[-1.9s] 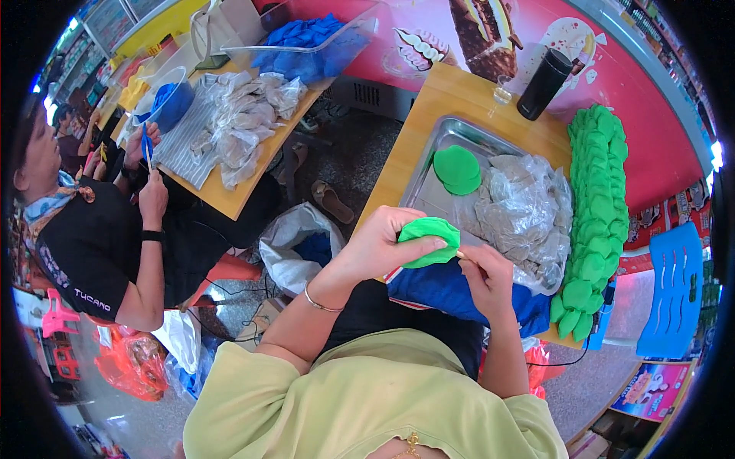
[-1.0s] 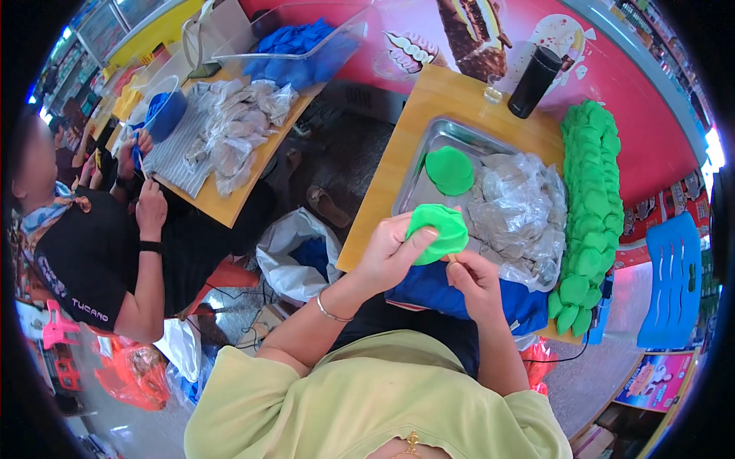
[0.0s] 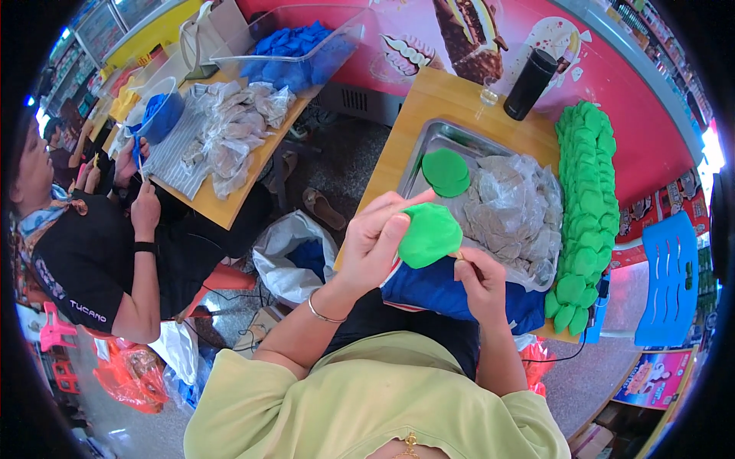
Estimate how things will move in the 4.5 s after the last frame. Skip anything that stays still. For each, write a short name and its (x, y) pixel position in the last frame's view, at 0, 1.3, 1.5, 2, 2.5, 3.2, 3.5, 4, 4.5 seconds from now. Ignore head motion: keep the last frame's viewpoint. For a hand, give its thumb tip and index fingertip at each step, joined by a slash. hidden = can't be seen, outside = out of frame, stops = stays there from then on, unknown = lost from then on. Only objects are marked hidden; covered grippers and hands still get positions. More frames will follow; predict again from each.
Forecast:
green fabric pouch: (430, 234) (412, 236) (409, 236) (410, 236) (430, 252) (441, 256) (444, 259) (443, 262) (429, 256)
wooden stick: (458, 255) (447, 245) (446, 243) (453, 241) (460, 267) (463, 274) (461, 276) (459, 280) (454, 276)
left hand: (414, 216)/(432, 196) (411, 216)/(425, 199) (406, 212)/(423, 197) (400, 204)/(419, 208) (424, 239)/(445, 215) (428, 251)/(439, 239) (433, 253)/(445, 241) (433, 252)/(444, 242) (427, 246)/(438, 232)
right hand: (460, 259)/(453, 248) (457, 262)/(451, 249) (455, 262)/(449, 249) (467, 256)/(463, 242) (463, 277)/(454, 264) (462, 282)/(453, 271) (462, 282)/(453, 272) (460, 285)/(449, 275) (454, 284)/(444, 274)

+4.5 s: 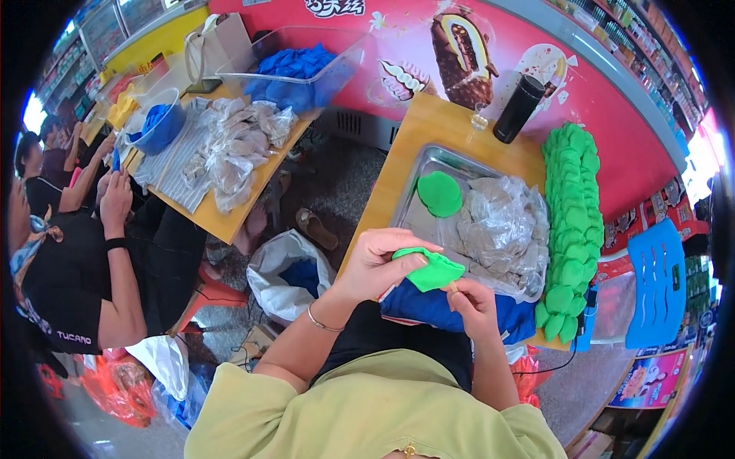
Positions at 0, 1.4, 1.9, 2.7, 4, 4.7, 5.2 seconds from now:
green fabric pouch: (431, 269) (424, 271) (426, 267) (427, 273) (430, 253) (411, 247) (407, 250)
wooden stick: (451, 288) (450, 278) (450, 275) (446, 287) (455, 276) (449, 258) (440, 262)
left hand: (429, 259)/(438, 246) (429, 267)/(440, 252) (434, 260)/(444, 247) (428, 256)/(436, 243) (418, 242)/(430, 234) (407, 232)/(419, 230) (400, 232)/(410, 219)
right hand: (451, 296)/(441, 287) (455, 283)/(449, 275) (453, 282)/(447, 273) (444, 296)/(433, 286) (451, 284)/(444, 271) (455, 273)/(451, 259) (447, 278)/(442, 263)

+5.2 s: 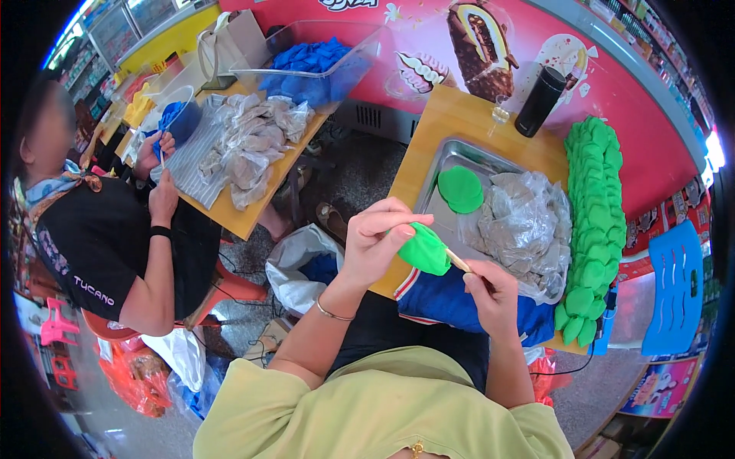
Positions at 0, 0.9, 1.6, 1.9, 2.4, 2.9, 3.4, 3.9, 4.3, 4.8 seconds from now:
green fabric pouch: (424, 249) (430, 256) (419, 218) (435, 240) (414, 260) (426, 277) (428, 277) (468, 320) (471, 327) (469, 312)
wooden stick: (458, 262) (456, 276) (527, 223) (521, 223) (496, 243) (504, 266) stops
clear plastic bag of beige filler: hidden hidden hidden hidden hidden (521, 207) (527, 210) (492, 277) (474, 267) (518, 231)
left hand: (416, 230)/(428, 217) (401, 224)/(425, 224) (397, 187)/(418, 191) (419, 206)/(433, 211) (409, 230)/(419, 235) (424, 244)/(434, 251) (428, 247)/(436, 252) (494, 311)/(495, 304) (497, 285)/(507, 280) (495, 295)/(500, 252)
right hand: (466, 278)/(461, 263) (457, 293)/(449, 281) (519, 263)/(513, 250) (536, 257)/(529, 245) (525, 260)/(522, 250) (542, 225)/(549, 212) (553, 213)/(552, 211) (501, 257)/(501, 251) (518, 224)/(509, 216) (543, 217)/(531, 209)

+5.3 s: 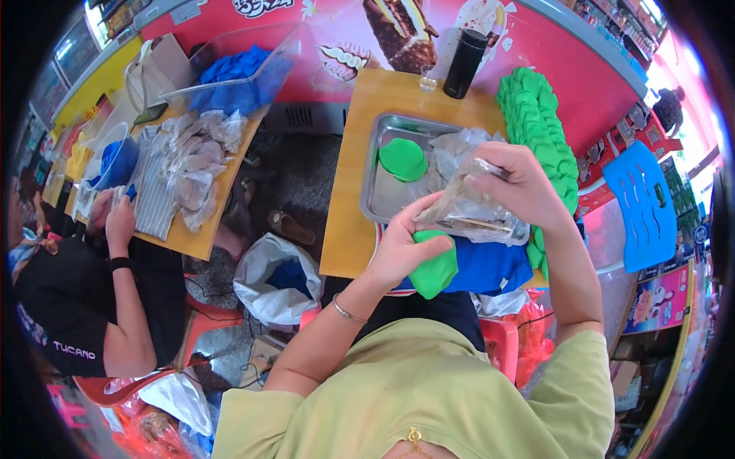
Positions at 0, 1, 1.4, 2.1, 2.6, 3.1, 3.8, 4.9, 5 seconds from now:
green fabric pouch: (433, 265) (435, 235) (429, 221) (436, 238) (420, 227) (418, 195) (417, 188) (437, 184) (438, 186)
clear plastic bag of beige filler: (469, 193) (494, 178) (484, 171) (461, 217) (447, 203) (473, 209) (461, 216) (449, 210) (449, 211)
left hand: (452, 235)/(451, 198) (461, 201)/(457, 198) (444, 172)/(450, 172) (451, 202)/(455, 205) (442, 196)/(444, 198) (425, 185)/(418, 167) (421, 201)/(414, 197) (440, 201)/(439, 197) (438, 200)/(437, 200)
right hand: (477, 179)/(473, 173) (539, 168)/(528, 168) (512, 140)/(505, 144) (481, 193)/(483, 163) (446, 232)/(446, 181) (483, 196)/(471, 191) (460, 211)/(456, 200) (448, 207)/(447, 203) (449, 206)/(450, 203)

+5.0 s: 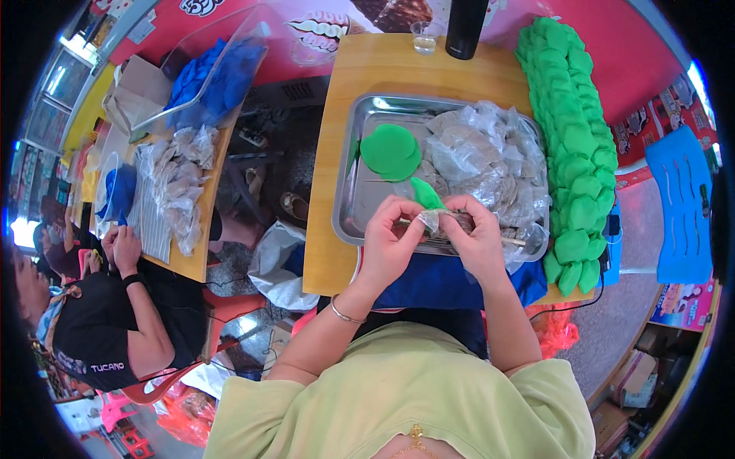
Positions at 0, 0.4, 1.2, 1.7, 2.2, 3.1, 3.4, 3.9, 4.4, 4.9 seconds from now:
green fabric pouch: (426, 195) (429, 197) (437, 212) (442, 199) (445, 203) (438, 223) (435, 229) (442, 223) (436, 218) (430, 204)
clear plastic bag of beige filler: (441, 224) (445, 223) (459, 234) (450, 230) (454, 237) (456, 217) (456, 219) (460, 215) (454, 217) (448, 228)
left hand: (425, 214)/(424, 213) (426, 214)/(423, 213) (442, 232)/(437, 224) (430, 219)/(427, 211) (446, 238)/(441, 217) (434, 214)/(430, 214) (434, 215)/(430, 216) (437, 224)/(426, 219) (434, 223)/(428, 216) (429, 215)/(425, 209)
right hand: (440, 219)/(443, 213) (441, 219)/(447, 215) (450, 216)/(456, 210) (445, 222)/(451, 211) (449, 216)/(453, 207) (450, 215)/(453, 205) (448, 218)/(449, 209) (454, 212)/(457, 204) (447, 221)/(452, 210) (444, 228)/(449, 217)

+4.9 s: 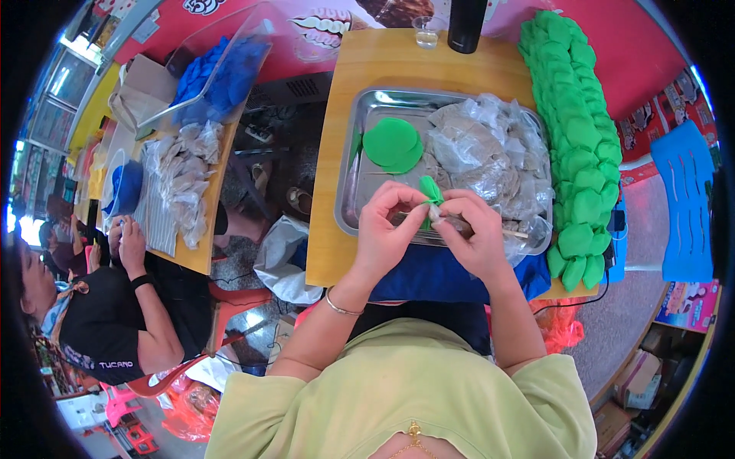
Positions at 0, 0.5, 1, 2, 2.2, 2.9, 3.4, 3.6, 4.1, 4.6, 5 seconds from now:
green fabric pouch: (431, 195) (436, 200) (443, 205) (415, 230) (403, 222) (418, 219) (424, 225) (425, 227) (423, 232) (425, 223) (429, 210)
clear plastic bag of beige filler: (449, 219) (460, 225) (466, 228) (462, 244) (462, 230) (474, 239) (465, 237) (463, 231) (468, 230) (471, 229) (478, 224)
left hand: (429, 206)/(425, 200) (436, 208)/(433, 207) (445, 225)/(441, 218) (429, 234)/(434, 211) (424, 224)/(421, 203) (424, 227)/(436, 205) (435, 235)/(439, 215) (440, 235)/(441, 218) (439, 236)/(442, 218) (437, 224)/(435, 219) (431, 208)/(438, 200)
right hand: (445, 220)/(449, 208) (451, 211)/(454, 203) (452, 214)/(463, 199) (451, 237)/(446, 218) (452, 223)/(458, 197) (457, 227)/(443, 214) (455, 232)/(448, 215) (459, 226)/(455, 205) (457, 223)/(454, 212) (458, 222)/(457, 200) (463, 222)/(463, 212)

